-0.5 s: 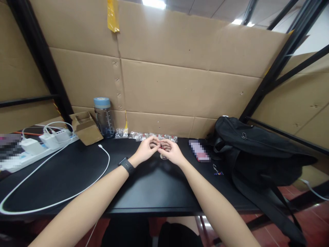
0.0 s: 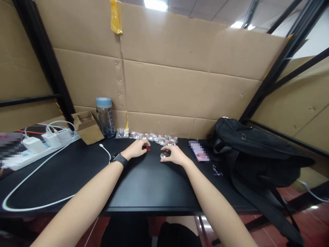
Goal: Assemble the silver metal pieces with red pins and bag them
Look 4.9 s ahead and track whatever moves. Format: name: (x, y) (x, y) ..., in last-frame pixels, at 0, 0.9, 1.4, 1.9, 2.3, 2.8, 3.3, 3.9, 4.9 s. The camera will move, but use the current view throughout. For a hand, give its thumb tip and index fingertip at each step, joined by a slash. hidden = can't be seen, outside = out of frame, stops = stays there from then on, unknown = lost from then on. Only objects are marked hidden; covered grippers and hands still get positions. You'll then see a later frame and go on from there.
clear plastic bag: (172, 141) (172, 143) (165, 142) (162, 141) (162, 143) (166, 141) (162, 149) (157, 140) (121, 131)
red pin: (147, 148) (148, 158) stops
left hand: (146, 149)/(150, 147) (153, 152)/(153, 153) (160, 145)/(163, 144) (157, 143)/(160, 145) (160, 145)/(156, 143) (154, 147)/(152, 150) (158, 143)/(159, 138) (152, 143)/(155, 145) (130, 135)/(129, 136)
right hand: (161, 162)/(161, 151) (171, 147)/(170, 144) (165, 145)/(167, 143) (169, 140)/(168, 141) (165, 144)/(165, 143) (171, 140)/(172, 139) (167, 145)/(168, 139) (167, 144)/(167, 141) (155, 157)/(156, 150)

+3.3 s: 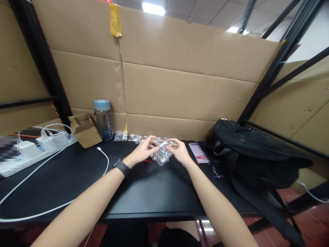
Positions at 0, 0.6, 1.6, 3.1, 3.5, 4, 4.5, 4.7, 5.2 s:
clear plastic bag: (162, 152) (157, 142) (120, 133) stops
silver metal disc: (154, 153) (154, 155) (157, 155) (168, 150) (164, 158) stops
silver metal disc: hidden hidden (152, 153) (153, 153) (153, 153) (152, 152) (154, 147) (157, 148) (165, 150)
left hand: (158, 146)/(159, 140) (151, 146)/(154, 148) (129, 137)/(128, 139) (156, 154)/(155, 154) (153, 154)/(152, 155) (151, 153)/(151, 156) (152, 145)/(155, 143) (155, 146)/(155, 142) (151, 150)/(153, 147)
right hand: (167, 147)/(167, 142) (167, 146)/(166, 143) (155, 160)/(155, 153) (165, 154)/(164, 146) (168, 163)/(163, 157) (166, 159)/(163, 155) (158, 158)/(158, 144) (157, 156)/(157, 144) (163, 157)/(161, 147)

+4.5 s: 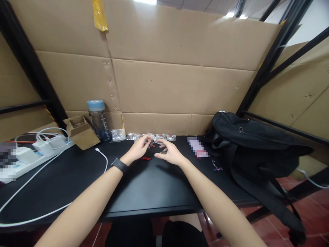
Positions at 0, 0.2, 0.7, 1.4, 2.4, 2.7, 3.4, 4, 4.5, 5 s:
clear plastic bag: hidden hidden hidden (164, 139) (161, 141) (161, 138) (160, 139) (164, 137) (162, 142) (116, 131)
silver metal disc: (152, 144) (154, 145) (162, 146) (163, 155) stops
red pin: (153, 145) (153, 146) (151, 148) (144, 157) hidden hidden hidden hidden hidden hidden
left hand: (150, 142)/(153, 140) (152, 144)/(153, 139) (149, 147)/(151, 144) (145, 153)/(150, 154) (156, 143)/(159, 143) (155, 143)/(156, 145) (157, 145)/(157, 144) (149, 148)/(146, 151) (158, 148)/(162, 148) (122, 137)/(124, 135)
right hand: (156, 155)/(156, 141) (155, 153)/(154, 141) (162, 153)/(159, 144) (161, 145)/(159, 139) (165, 140)/(166, 140) (169, 136)/(169, 137) (165, 139)/(166, 140) (172, 134)/(173, 135) (166, 138)/(169, 137) (165, 139)/(165, 138)

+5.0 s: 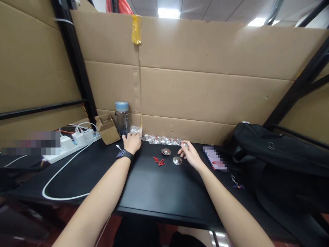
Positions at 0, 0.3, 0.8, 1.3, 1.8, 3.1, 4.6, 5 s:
silver metal disc: (166, 152) (166, 152) (167, 152) (172, 148) (176, 149) (177, 160) hidden hidden
silver metal disc: hidden hidden hidden (168, 153) (168, 151) (165, 154) (177, 160) (178, 162)
left hand: (140, 138)/(142, 136) (141, 142)/(141, 137) (156, 145)/(160, 143) (167, 149)/(168, 149) (171, 152)/(171, 152) (164, 153)/(164, 154) (168, 156)/(170, 155) (177, 168)/(183, 164)
right hand: (182, 144)/(180, 144) (178, 150)/(177, 147) (169, 156)/(166, 152) (171, 152)/(174, 144) (172, 156)/(174, 146) (178, 159)/(177, 155) (184, 150)/(184, 142) (186, 150)/(186, 147)

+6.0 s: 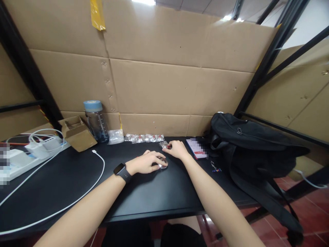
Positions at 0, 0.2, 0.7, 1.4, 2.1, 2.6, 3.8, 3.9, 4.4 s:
clear plastic bag: (164, 145) (163, 147) (163, 151) (163, 148) (169, 137) (157, 150) (156, 147) (157, 149) (160, 145)
left hand: (161, 167)/(168, 167) (160, 160)/(165, 159) (157, 154)/(162, 145) (156, 157)/(163, 144) (157, 152)/(160, 144) (156, 143)/(153, 136) (150, 139)/(149, 137) (152, 141)/(151, 137) (160, 156)/(160, 143)
right hand: (164, 149)/(168, 149) (165, 149)/(167, 150) (165, 146)/(165, 146) (165, 143)/(167, 145) (175, 132)/(174, 134) (163, 141)/(166, 137) (162, 147)/(163, 137) (162, 146)/(164, 136) (164, 142)/(164, 142)

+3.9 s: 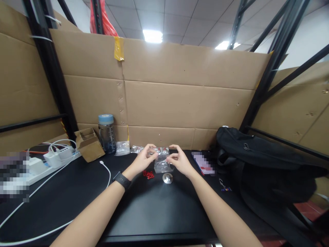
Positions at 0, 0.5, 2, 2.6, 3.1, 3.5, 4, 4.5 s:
clear plastic bag: (163, 163) (165, 158) (123, 149) stops
silver metal disc: hidden hidden (169, 160) (166, 162) (177, 160) (176, 161) (163, 163) (166, 168)
red pin: hidden hidden hidden (157, 164) (150, 168) hidden hidden hidden
left hand: (158, 154)/(156, 150) (165, 170)/(166, 156) (157, 163)/(160, 161) (155, 164)/(155, 164) (150, 165)/(149, 166) (155, 164)/(155, 167) (163, 166)/(164, 162) (156, 163)/(155, 165)
right hand: (167, 159)/(170, 149) (170, 155)/(169, 155) (168, 164)/(168, 155) (166, 169)/(166, 161) (175, 165)/(172, 159) (174, 163)/(172, 163) (165, 164)/(166, 160) (169, 169)/(168, 165)

